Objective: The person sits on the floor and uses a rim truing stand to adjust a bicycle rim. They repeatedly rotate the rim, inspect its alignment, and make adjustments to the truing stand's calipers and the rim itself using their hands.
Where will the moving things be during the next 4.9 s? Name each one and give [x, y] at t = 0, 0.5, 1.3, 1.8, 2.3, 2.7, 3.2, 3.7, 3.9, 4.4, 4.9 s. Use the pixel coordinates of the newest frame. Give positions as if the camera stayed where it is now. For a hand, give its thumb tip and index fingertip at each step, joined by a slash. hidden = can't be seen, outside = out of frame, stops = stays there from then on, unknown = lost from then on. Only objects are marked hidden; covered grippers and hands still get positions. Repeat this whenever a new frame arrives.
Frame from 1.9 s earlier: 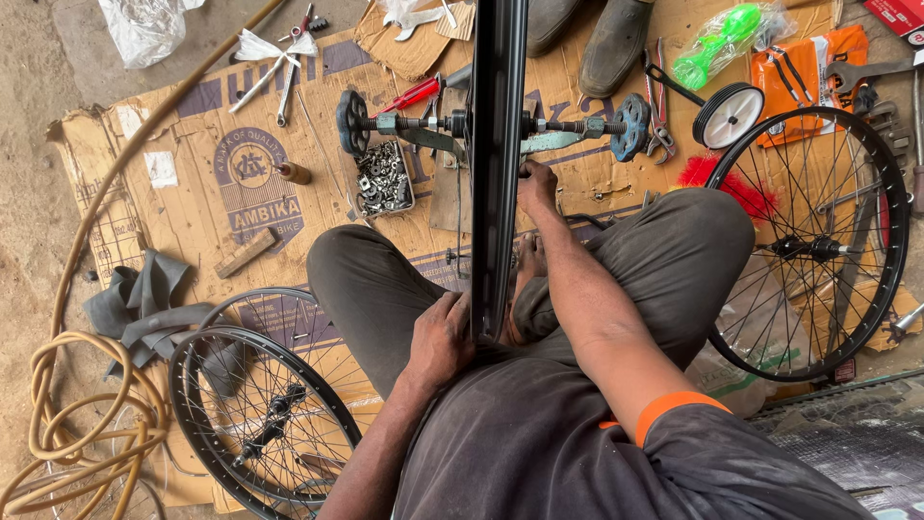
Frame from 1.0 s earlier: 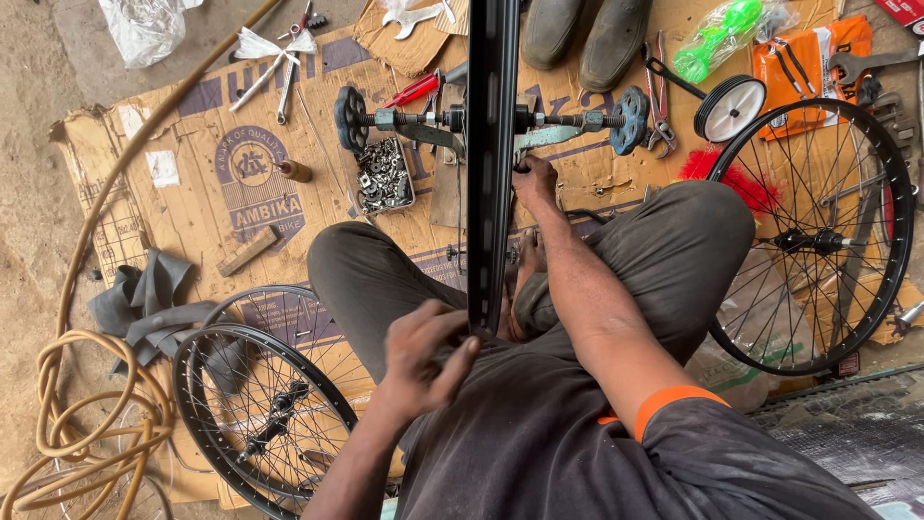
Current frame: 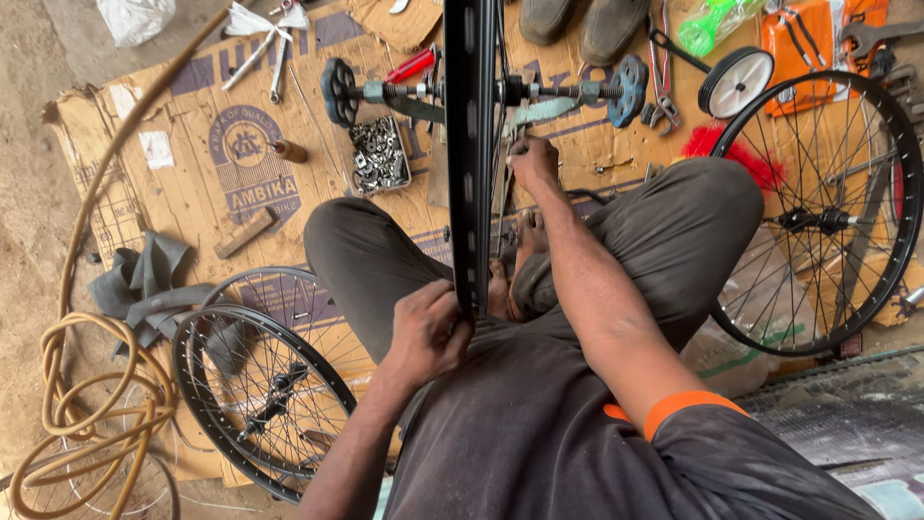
black spoked bicycle wheel: [474, 116] [476, 117] [517, 140] [517, 145] [526, 154] [511, 144] [519, 146] [526, 143] [530, 133] [529, 144] [523, 169]
left hand: [469, 318]/[468, 303] [480, 300]/[475, 280] [475, 147]/[470, 94] [465, 143]/[472, 112] [511, 230]/[480, 188] [510, 244]/[490, 215] [510, 281]/[496, 253] [516, 255]/[513, 232] [513, 224]/[511, 195] [484, 186]/[481, 147] [474, 208]/[475, 171]
right hand: [510, 158]/[514, 156] [521, 196]/[511, 181] [525, 159]/[511, 114] [506, 187]/[500, 107] [496, 137]/[522, 135] [533, 121]/[510, 90] [495, 193]/[497, 151] [507, 126]/[529, 108] [555, 71]/[558, 54] [543, 130]/[518, 98] [503, 159]/[526, 158]

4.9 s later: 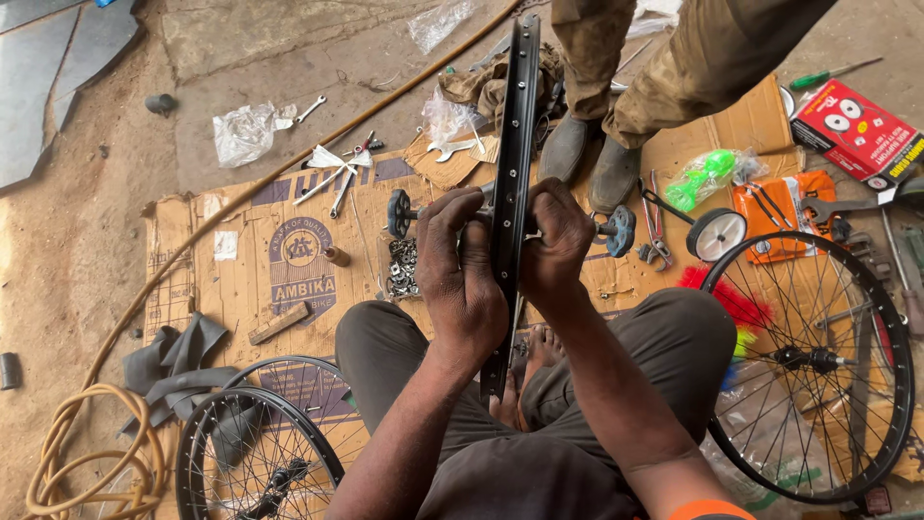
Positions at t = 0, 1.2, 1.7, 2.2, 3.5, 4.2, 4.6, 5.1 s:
black spoked bicycle wheel: [510, 209] [511, 197] [508, 206] [515, 208] [544, 226] [541, 221] [514, 219] [511, 217]
small round metal spoke wrench: hidden hidden hidden hidden [589, 196] [582, 182] [569, 180] [569, 176]
left hand: [474, 220]/[477, 198] [502, 232]/[487, 207] [503, 248]/[481, 221] [524, 228]/[502, 186] [462, 301]/[466, 308] [472, 304]/[468, 303] [473, 288]/[466, 284] [486, 279]/[471, 269]
right hand: [498, 210]/[514, 211] [516, 228]/[502, 197] [496, 240]/[504, 212] [505, 253]/[516, 243] [579, 191]/[585, 190] [573, 191]/[581, 185] [556, 187]/[569, 186] [557, 181]/[568, 181]

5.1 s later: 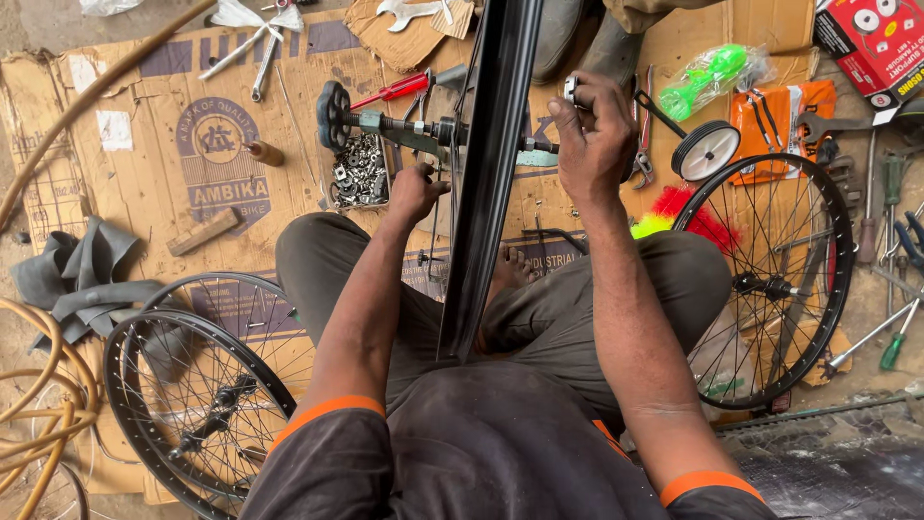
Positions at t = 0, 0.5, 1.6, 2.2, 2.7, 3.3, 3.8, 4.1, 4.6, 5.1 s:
small round metal spoke wrench: [573, 91] [576, 141] [498, 308] [498, 312] [498, 315] hidden hidden hidden hidden hidden
right hand: [556, 98]/[571, 98] [595, 137]/[595, 118] [507, 316]/[499, 297] [461, 388]/[472, 349] [450, 391]/[509, 365] [449, 399]/[506, 362] [448, 387]/[484, 354] [447, 387]/[481, 352] [446, 383]/[479, 360] [450, 378]/[483, 364]

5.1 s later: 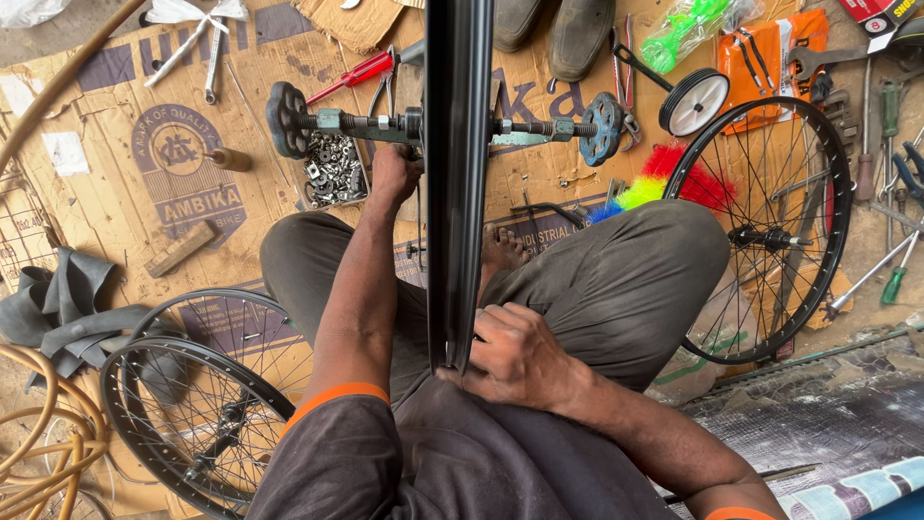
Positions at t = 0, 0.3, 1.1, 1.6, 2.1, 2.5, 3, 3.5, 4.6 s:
black spoked bicycle wheel: [456, 139] [452, 136] [445, 134] [445, 135] [444, 128] [482, 230] [500, 283] [519, 320] [506, 268]
small round metal spoke wrench: hidden hidden [478, 312] [496, 291] [511, 274] [506, 323] [530, 315] [559, 304] hidden
left hand: [429, 160]/[416, 161] [423, 157]/[416, 161] [409, 143]/[413, 157] [415, 148]/[411, 149] [431, 254]/[431, 232] [471, 424]/[475, 388] [459, 388]/[461, 328] [465, 379]/[467, 324] [585, 174]/[599, 31]
right hand: [443, 378]/[476, 359] [445, 344]/[472, 334] [453, 375]/[472, 352] [463, 354]/[470, 337] [524, 288]/[518, 258] [499, 349]/[512, 343] [512, 259]/[508, 232] [497, 306]/[497, 258] [528, 248]/[485, 211]

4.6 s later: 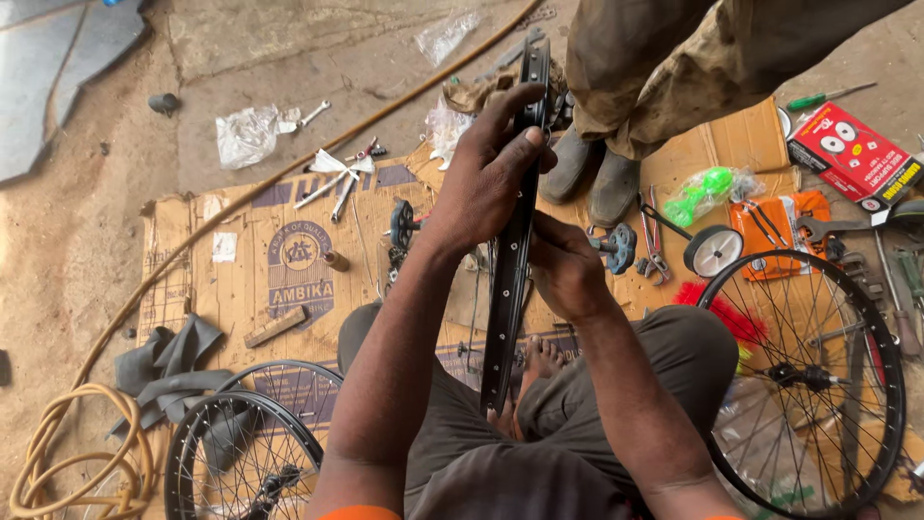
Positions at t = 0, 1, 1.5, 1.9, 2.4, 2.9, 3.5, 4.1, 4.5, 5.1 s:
black spoked bicycle wheel: [515, 231] [517, 230] [517, 231] [516, 232] [516, 232] [523, 238] [533, 237] [504, 242] stops
small round metal spoke wrench: hidden hidden [537, 260] [545, 257] [554, 254] [562, 252] hidden hidden hidden hidden
left hand: [541, 135]/[545, 92] [533, 134]/[540, 100] [534, 143]/[543, 109] [533, 145]/[538, 109] [524, 162]/[509, 114] [510, 306]/[502, 246] [452, 328]/[457, 335] [456, 344]/[454, 341] [462, 369]/[467, 342] [463, 382]/[466, 351]
right hand: [532, 236]/[507, 220] [543, 261]/[525, 238] [544, 266]/[517, 205] [515, 273]/[513, 207] [503, 268]/[503, 272] [583, 257]/[579, 250] [546, 264]/[538, 272] [523, 272]/[518, 281] [521, 270]/[511, 278] [515, 277]/[513, 273]

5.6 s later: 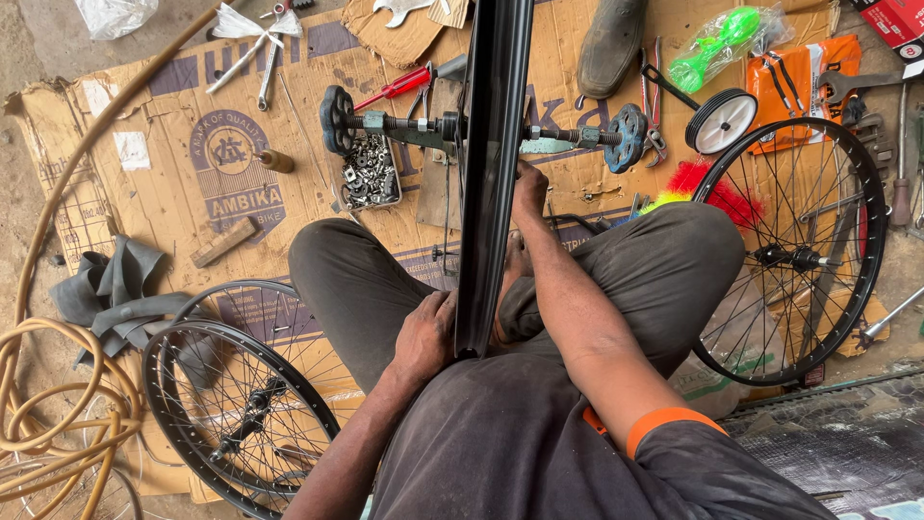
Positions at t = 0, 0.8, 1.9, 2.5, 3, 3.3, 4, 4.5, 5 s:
black spoked bicycle wheel: [488, 140] [493, 142] [494, 140] [488, 130] [483, 167] [514, 223] [514, 223] [514, 223] [498, 212]
blue-grey truing stand knob: [336, 120] [336, 120] [336, 120] [336, 120] [336, 120] [337, 167] [355, 154] [359, 157] [359, 171]
blue truing stand knob: [625, 139] [625, 139] [625, 139] [625, 139] [616, 181] [643, 202] [640, 211] [637, 213] [620, 208]
left hand: [458, 319]/[456, 286] [463, 320]/[459, 287] [459, 319]/[461, 286] [474, 321]/[472, 292] [429, 312]/[442, 295] [375, 180]/[362, 156] [372, 111]/[375, 103] [392, 154]/[377, 162] [452, 200]/[451, 182]
right hand: [516, 169]/[502, 170] [522, 165]/[504, 173] [516, 174]/[511, 168] [621, 138]/[623, 140] [598, 114]/[591, 118] [618, 145]/[613, 131] [607, 161]/[598, 154] [593, 164]/[590, 156] [594, 174]/[593, 158]

